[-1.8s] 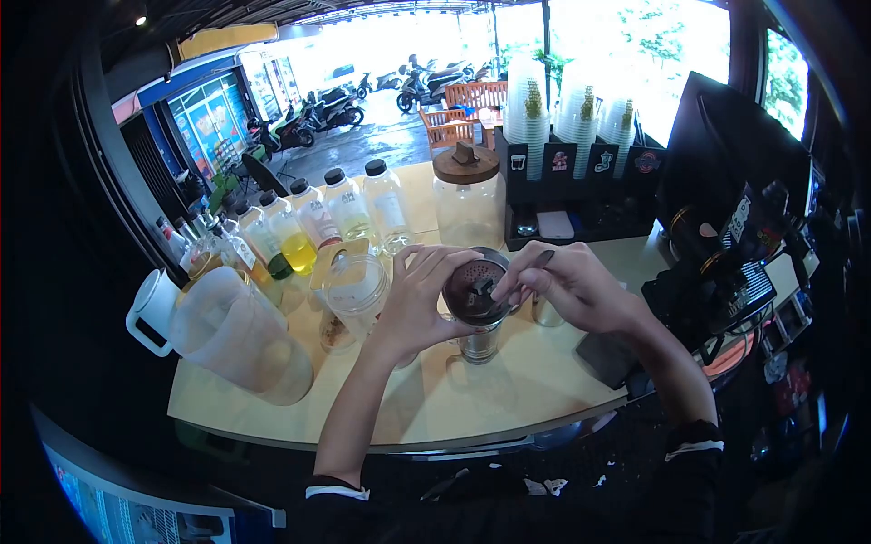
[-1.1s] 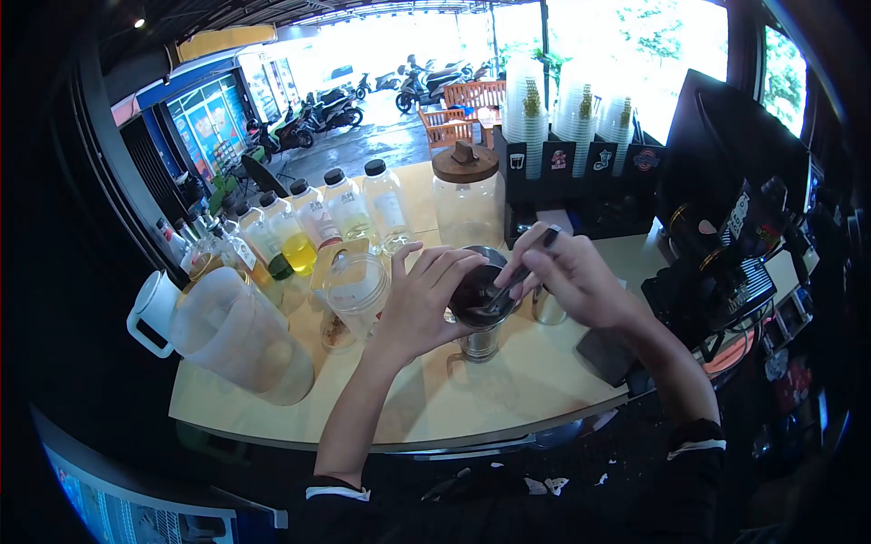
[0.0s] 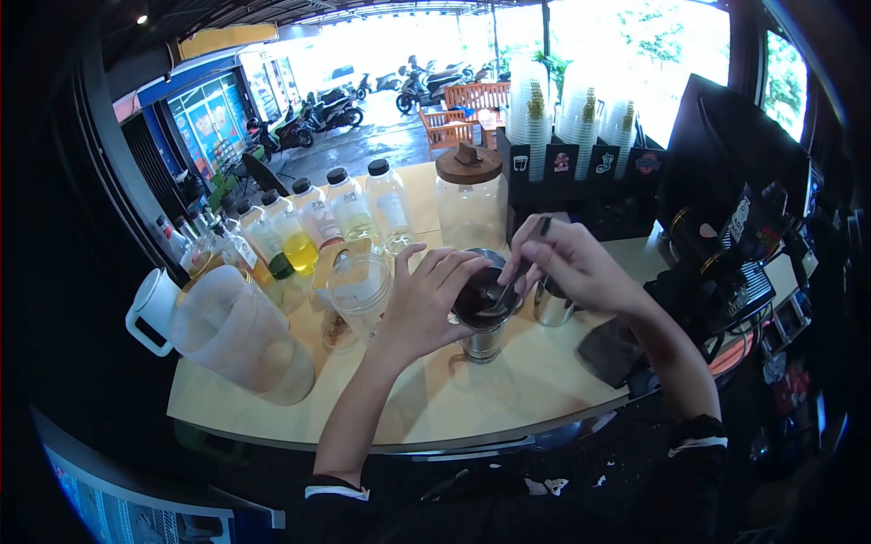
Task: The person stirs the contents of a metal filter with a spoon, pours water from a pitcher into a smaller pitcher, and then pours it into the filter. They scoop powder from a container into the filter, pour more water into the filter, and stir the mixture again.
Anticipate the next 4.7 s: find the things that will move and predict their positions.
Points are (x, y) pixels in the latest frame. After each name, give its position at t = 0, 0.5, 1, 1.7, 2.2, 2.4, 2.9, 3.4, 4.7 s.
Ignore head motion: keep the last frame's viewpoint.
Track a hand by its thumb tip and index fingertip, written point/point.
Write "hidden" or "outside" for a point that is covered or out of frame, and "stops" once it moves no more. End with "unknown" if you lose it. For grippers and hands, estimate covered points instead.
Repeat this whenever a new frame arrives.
metal spoon: (520, 269) (522, 257) (521, 259) (528, 259) (529, 259) (539, 250) (517, 256) (498, 254) (424, 257)
small steel pitcher: (553, 302) (553, 302) (553, 302) (553, 302) (553, 302) (553, 302) (553, 302) hidden (541, 245)
left hand: (478, 325)/(484, 260) (477, 325)/(482, 259) (473, 325)/(478, 255) (478, 323)/(470, 247) (479, 321)/(471, 253) (484, 319)/(472, 253) (487, 321)/(468, 250) (485, 270)/(484, 257) (428, 256)/(423, 248)
right hand: (528, 233)/(519, 251) (519, 234)/(514, 251) (520, 250)/(513, 260) (530, 246)/(518, 259) (547, 224)/(534, 240) (570, 213)/(554, 221) (537, 240)/(527, 241) (505, 264)/(507, 244) (555, 222)/(568, 222)

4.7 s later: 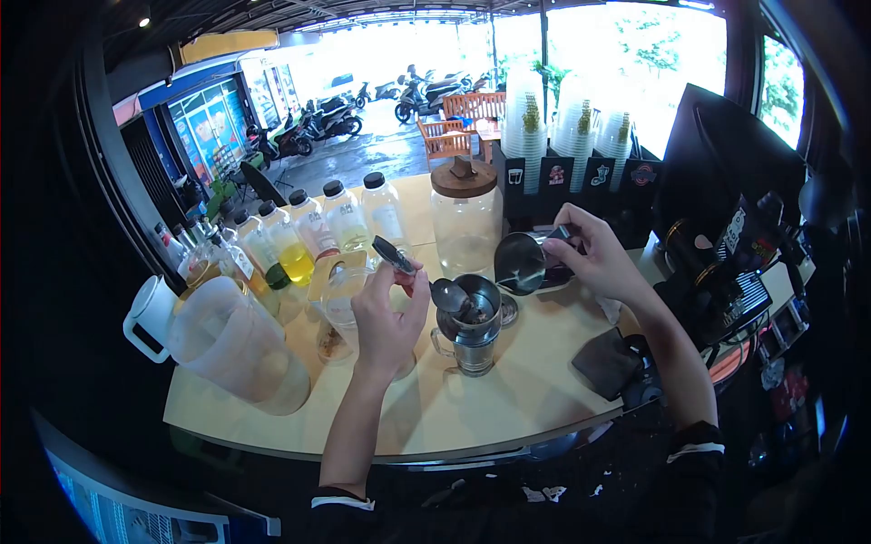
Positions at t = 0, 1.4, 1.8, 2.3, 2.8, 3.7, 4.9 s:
metal spoon: (416, 273) hidden (416, 272) (413, 279) (400, 278) hidden (400, 288)
small steel pitcher: (532, 262) (490, 265) (498, 254) (497, 252) (496, 258) (490, 258) (496, 288)
right hand: (547, 238)/(561, 237) (490, 251)/(509, 237) (502, 233)/(525, 224) (497, 230)/(518, 218) (499, 234)/(521, 225) (490, 238)/(510, 230) (506, 272)/(529, 255)

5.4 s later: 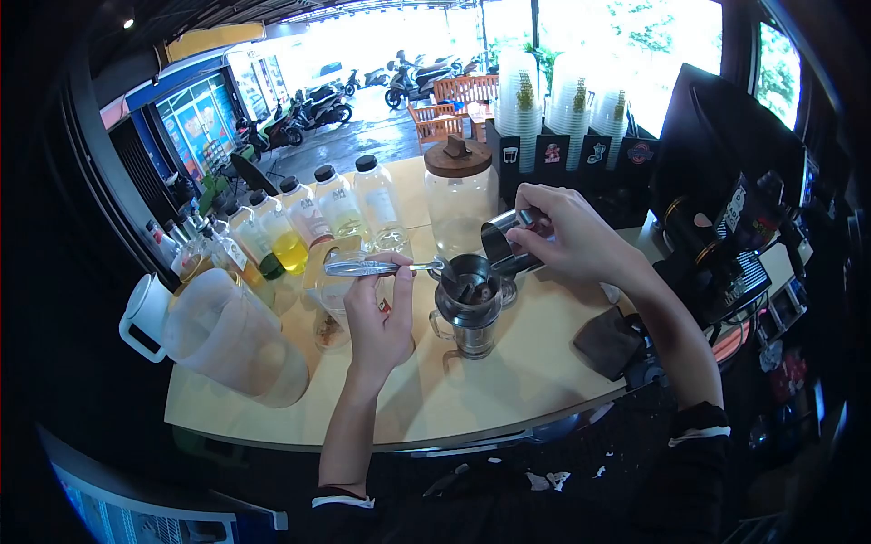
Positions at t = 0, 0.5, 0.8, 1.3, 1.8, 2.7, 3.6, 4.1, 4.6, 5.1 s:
metal coffee filter: (468, 291) (468, 291) (468, 291) (468, 291) (468, 291) (479, 275) (481, 273) (479, 274) (479, 271) (470, 270)
metal spoon: (399, 268) (408, 269) (413, 272) (439, 275) (465, 272) (520, 265) (521, 252) (524, 260) (529, 244) (563, 240)
small steel pitcher: (513, 243) (538, 231) (561, 273) (557, 288) (558, 289) (565, 294) stops
left hand: (404, 265)/(406, 261) (417, 267)/(417, 258) (424, 272)/(421, 265) (444, 275)/(442, 268) (492, 277)/(492, 259) (476, 313)/(468, 242) (469, 309)/(476, 242) (466, 312)/(473, 243) (470, 310)/(471, 240) (466, 298)/(456, 230)
right hand: (511, 230)/(533, 218) (546, 207)/(562, 209) (577, 244)/(584, 251) (582, 272)/(587, 275) (512, 294)/(501, 235) (539, 263)/(524, 264) (536, 224)/(522, 227) (538, 227)/(524, 233) (549, 209)/(530, 219) (618, 204)/(596, 206)

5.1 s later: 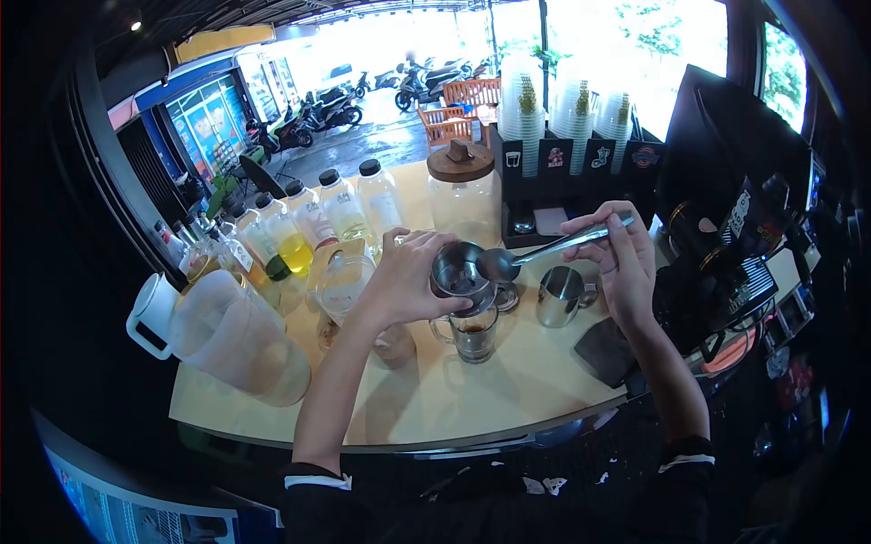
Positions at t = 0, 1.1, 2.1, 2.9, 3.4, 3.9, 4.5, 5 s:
metal coffee filter: (463, 276) (466, 282) (473, 284) (478, 287) (475, 282) (472, 280) stops
metal spoon: (551, 248) (532, 297) (521, 322) stops
small steel pitcher: (559, 296) (559, 296) (559, 296) (559, 299) (562, 279) (516, 268) (503, 269) (499, 270)
left hand: (463, 303)/(455, 236) (469, 306)/(452, 244) (474, 318)/(462, 256) (482, 321)/(471, 261) (477, 308)/(465, 255) stops
right hand: (615, 210)/(592, 212) (546, 308)/(539, 299) (534, 349)/(527, 334) (586, 294)/(584, 298) (588, 263)/(592, 271) (521, 250)/(541, 243) (510, 257)/(522, 242) (504, 259)/(517, 244)

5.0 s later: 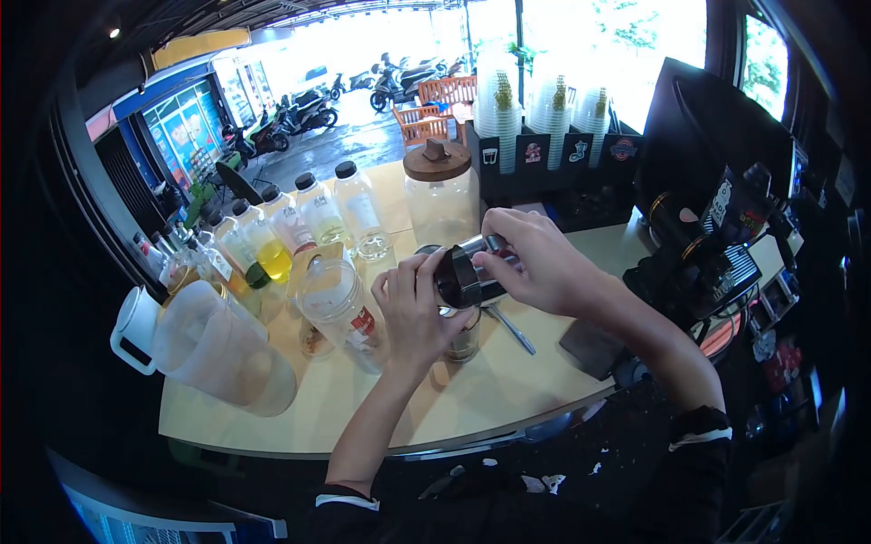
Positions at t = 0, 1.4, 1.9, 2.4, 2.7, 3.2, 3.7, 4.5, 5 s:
metal coffee filter: (449, 280) (447, 287) (443, 294) (448, 292) (448, 294) (452, 296) (448, 315) stops
small steel pitcher: (480, 269) (482, 252) (480, 250) (537, 275) (544, 296) (538, 298) (516, 311) stops
clear plastic jar with red label: (342, 313) (342, 313) (342, 313) (342, 313) (342, 313) (342, 313) (342, 313) (362, 318) (372, 329)
left hand: (466, 306)/(441, 250) (466, 310)/(427, 258) (468, 307)/(425, 258) (467, 308)/(428, 259) (465, 311)/(428, 260) (468, 318)/(442, 260) (419, 323)/(375, 269) (386, 359)/(346, 312) (391, 367)/(347, 319)
right hand: (485, 257)/(497, 242) (479, 241)/(498, 230) (487, 227)/(508, 223) (559, 243)/(565, 253) (565, 271)/(571, 280) (565, 281)/(566, 292) (545, 259)/(557, 236) (356, 325)/(352, 314) (367, 351)/(363, 342)

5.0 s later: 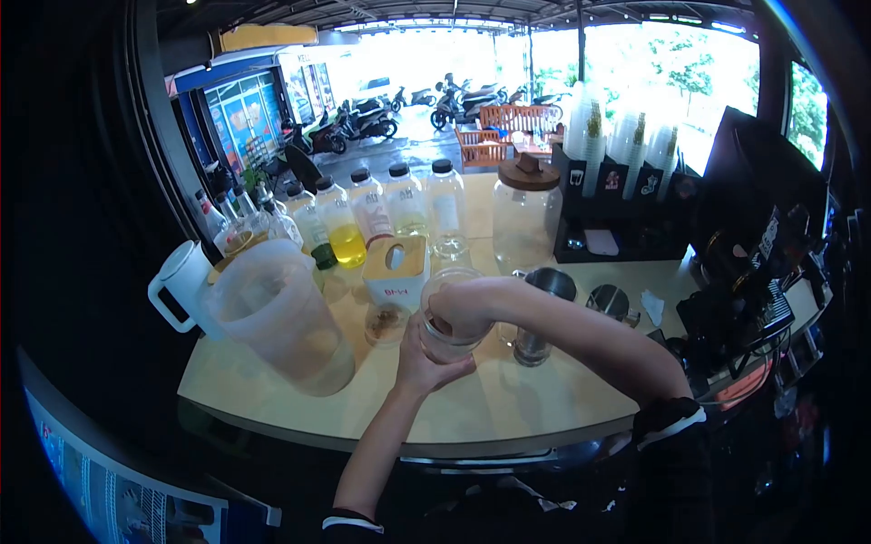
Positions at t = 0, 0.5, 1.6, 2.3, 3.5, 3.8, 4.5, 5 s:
clear plastic jar with red label: (452, 321) (453, 317) (454, 313) (454, 312) (451, 313) (439, 314) (433, 316) (429, 317)
white plastic spoon: hidden (463, 323) (474, 316) (486, 312) (489, 284) (532, 260) (583, 275) (587, 273)
right hand: (460, 335)/(455, 327) (482, 315)/(468, 316) (500, 297)/(488, 299) (522, 294)/(504, 297) (534, 274)/(522, 273) (577, 255)/(567, 252) (616, 280)/(613, 270) (618, 280)/(614, 271)

